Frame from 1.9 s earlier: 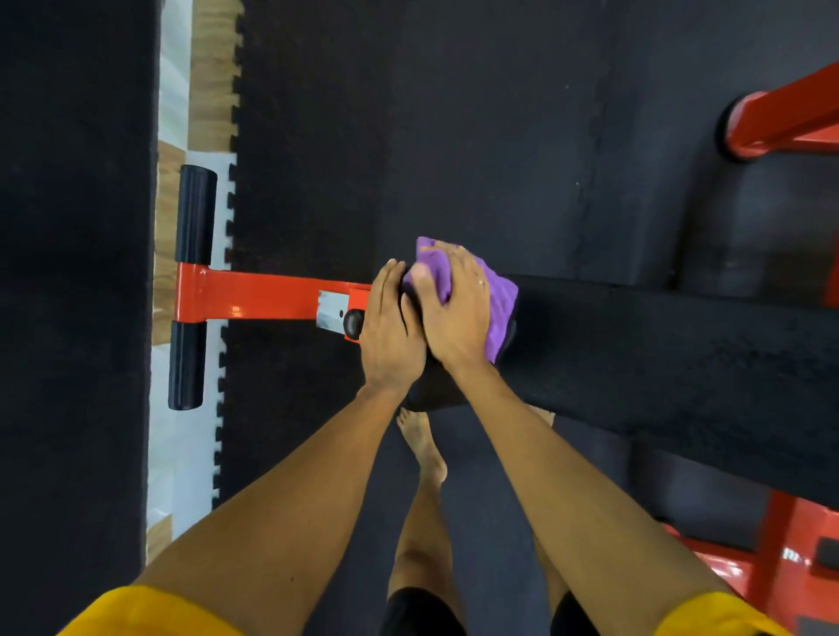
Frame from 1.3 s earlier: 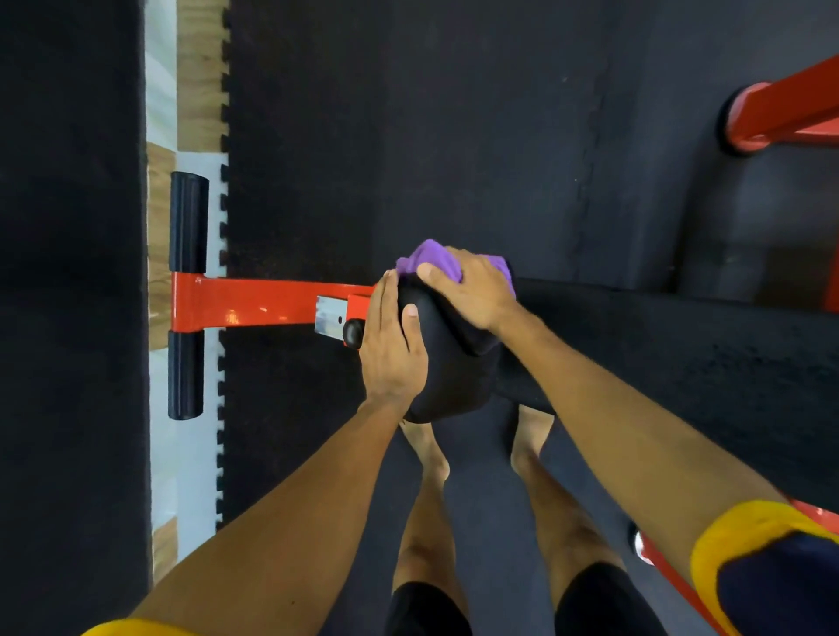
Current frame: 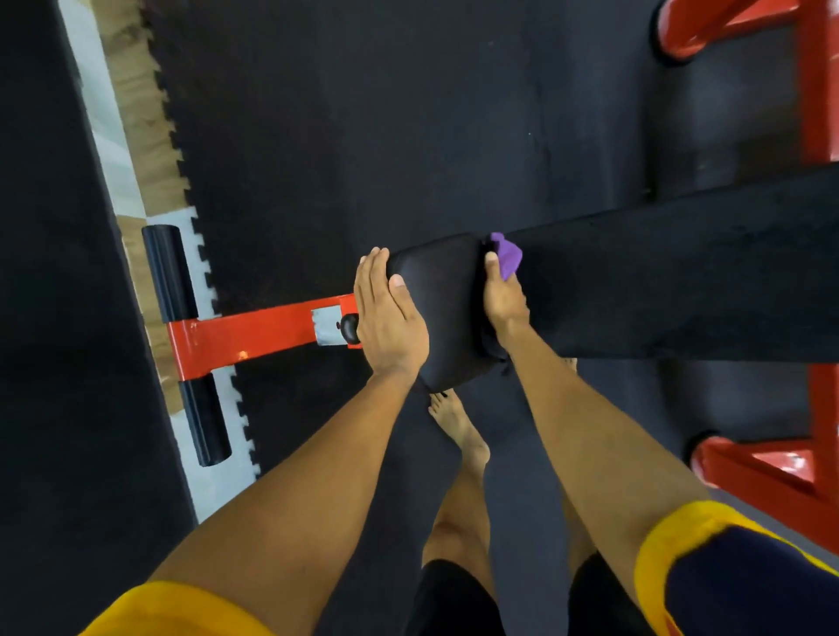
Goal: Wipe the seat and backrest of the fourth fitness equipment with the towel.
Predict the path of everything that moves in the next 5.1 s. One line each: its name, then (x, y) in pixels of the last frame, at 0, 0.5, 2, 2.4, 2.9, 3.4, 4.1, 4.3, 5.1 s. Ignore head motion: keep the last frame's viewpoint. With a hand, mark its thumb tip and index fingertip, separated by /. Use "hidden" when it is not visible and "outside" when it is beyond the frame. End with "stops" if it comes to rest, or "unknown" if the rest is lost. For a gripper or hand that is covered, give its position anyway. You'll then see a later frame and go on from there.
purple and black towel: (502, 268) (498, 301) (508, 342) (495, 267) (488, 235) (493, 242) (563, 253) (526, 243) (529, 285)
left hand: (387, 276)/(378, 254) (388, 278)/(380, 253) (468, 300)/(465, 259) (471, 298)/(467, 256) (474, 299)/(471, 253) (474, 297)/(471, 252) (492, 302)/(485, 254) stops
right hand: (493, 255)/(496, 270) (492, 299)/(509, 300) (501, 332)/(508, 330) (482, 267)/(488, 258) (479, 233)/(482, 227) (483, 238)/(487, 233) (524, 294)/(517, 247) (490, 282)/(477, 247) (508, 337)/(485, 313)

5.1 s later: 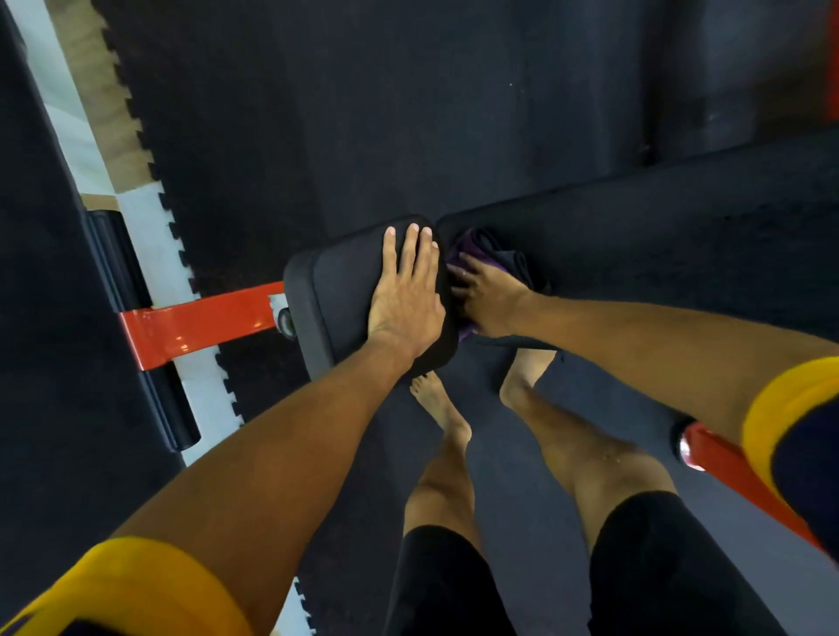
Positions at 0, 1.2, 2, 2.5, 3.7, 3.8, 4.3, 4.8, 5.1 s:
purple and black towel: (492, 269) (514, 334) (547, 329) (576, 269) (595, 205) (612, 200) (612, 219) (630, 256) (611, 285)
left hand: (439, 288)/(433, 235) (450, 342)/(449, 294) (455, 336)/(448, 286) (454, 289)/(443, 237) (525, 250)/(491, 215) (526, 249)/(492, 214) (523, 249)/(492, 219) (516, 259)/(490, 232) (518, 266)/(490, 240)
right hand: (466, 327)/(445, 299) (528, 372)/(481, 348) (537, 370)/(498, 331) (547, 307)/(535, 249) (569, 215)/(578, 166) (579, 211)/(592, 158) (584, 251)/(577, 185) (607, 286)/(602, 220) (590, 326)/(578, 273)

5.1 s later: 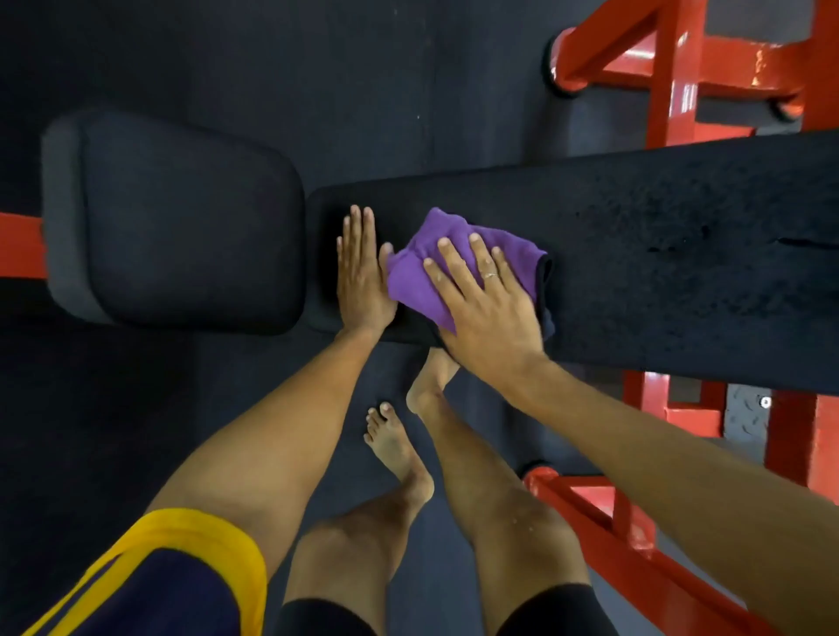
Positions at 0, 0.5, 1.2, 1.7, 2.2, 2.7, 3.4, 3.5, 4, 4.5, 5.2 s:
purple and black towel: (467, 273) (465, 306) (517, 334) (547, 290) (560, 222) (554, 190) (631, 174) (666, 173) (676, 173) (679, 229) (668, 259)
left hand: (384, 246)/(361, 215) (384, 255)/(363, 224) (387, 260)/(363, 228) (419, 254)/(406, 213) (443, 233)/(427, 191) (470, 224)/(454, 181) (494, 191)/(477, 160) (493, 194)/(477, 161) (495, 191)/(478, 160) (512, 196)/(482, 167) (537, 256)/(500, 218)
right hand: (443, 316)/(438, 253) (451, 347)/(422, 292) (530, 358)/(473, 325) (524, 305)/(510, 242) (535, 240)/(526, 166) (522, 195)/(532, 136) (600, 178)/(609, 133) (631, 179)/(641, 130) (650, 202)/(652, 136) (654, 280)/(639, 200) (622, 318)/(639, 229)

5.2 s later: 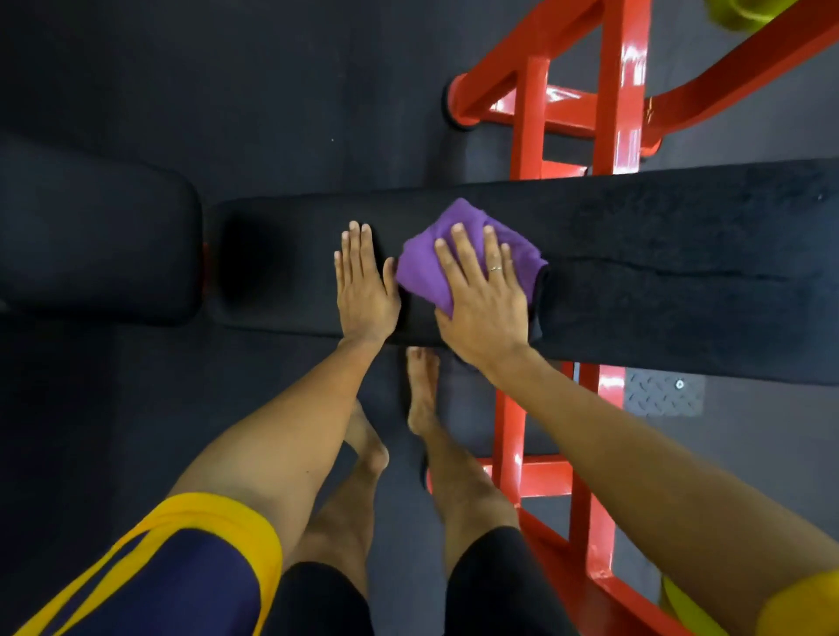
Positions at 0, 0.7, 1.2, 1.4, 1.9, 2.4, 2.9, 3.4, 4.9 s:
purple and black towel: (469, 265) (503, 326) (491, 338) (503, 343) (537, 329) (562, 291) (605, 237) (606, 205) (655, 326)
left hand: (386, 262)/(359, 231) (395, 287)/(378, 253) (396, 286)/(377, 253) (397, 287)/(377, 254) (418, 285)/(392, 258) (454, 257)/(439, 222) (483, 220)/(467, 187) (490, 220)/(478, 183) (530, 233)/(539, 181)
right hand: (443, 309)/(448, 243) (519, 363)/(467, 327) (495, 396)/(456, 376) (499, 375)/(460, 350) (532, 366)/(497, 316) (526, 340)/(553, 259) (569, 272)/(570, 202) (574, 200)/(585, 163) (621, 338)/(651, 290)

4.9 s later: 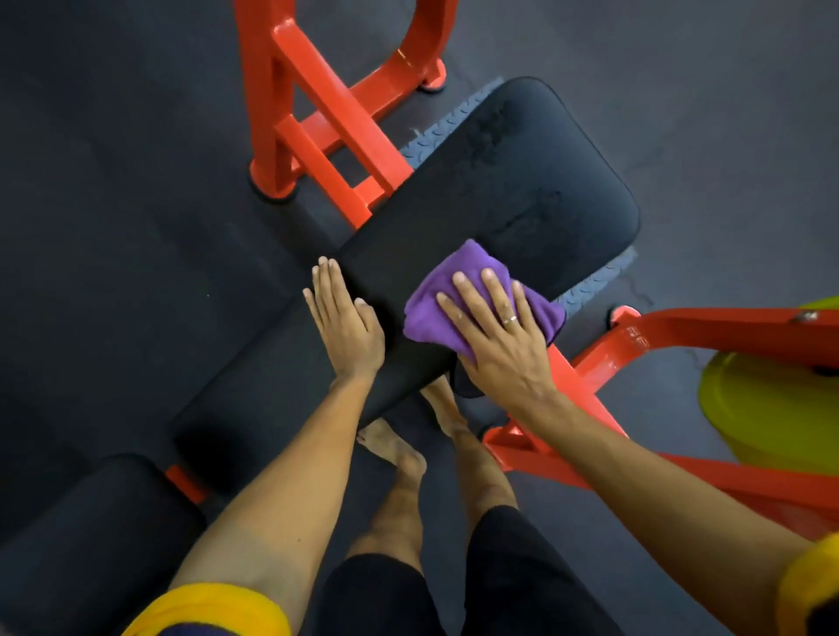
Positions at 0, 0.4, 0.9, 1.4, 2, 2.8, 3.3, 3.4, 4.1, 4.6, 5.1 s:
purple and black towel: (477, 307) (481, 307) (515, 292) (538, 280) (548, 225) (448, 182) (434, 185) (449, 177) (520, 122) (528, 118) (563, 139)
left hand: (354, 305)/(327, 266) (385, 273)/(362, 236) (424, 245)/(403, 203) (425, 242)/(404, 204) (425, 246)/(396, 207) (400, 239)/(374, 214) (395, 241)/(368, 217) (394, 237)/(369, 213) (445, 154)/(438, 146) (461, 150)/(448, 135) (467, 148)/(450, 119)
right hand: (465, 331)/(452, 289) (458, 331)/(464, 287) (481, 305)/(530, 271) (502, 292)/(554, 258) (513, 237)/(524, 180) (401, 214)/(396, 163) (381, 211)/(397, 182) (399, 186)/(415, 156) (480, 118)/(497, 79) (488, 93)/(506, 65) (526, 98)/(562, 75)

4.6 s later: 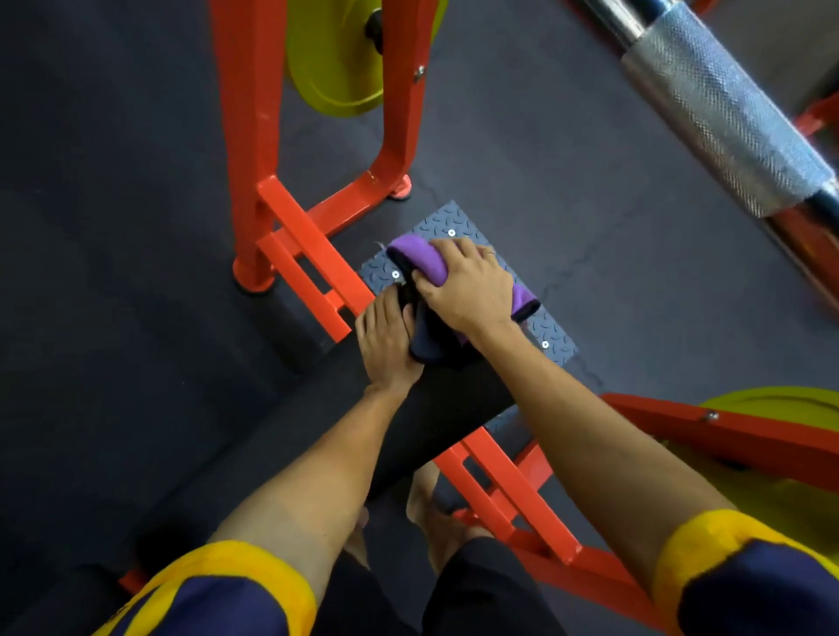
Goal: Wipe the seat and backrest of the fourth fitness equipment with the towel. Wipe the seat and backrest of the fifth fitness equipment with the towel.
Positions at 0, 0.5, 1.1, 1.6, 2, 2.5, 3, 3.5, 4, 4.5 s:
purple and black towel: (452, 288) (479, 306) (510, 343) (485, 401) (462, 418) (501, 492) outside outside outside outside
left hand: (402, 306)/(393, 291) (406, 308)/(394, 283) (443, 304)/(448, 262) (472, 328)/(490, 288) (473, 329)/(491, 289) (546, 470)/(513, 461) outside outside outside outside
right hand: (419, 273)/(436, 247) (448, 279)/(478, 257) (499, 312)/(518, 304) (494, 384)/(533, 402) (463, 402)/(506, 417) (467, 478)/(536, 468) outside outside outside unknown

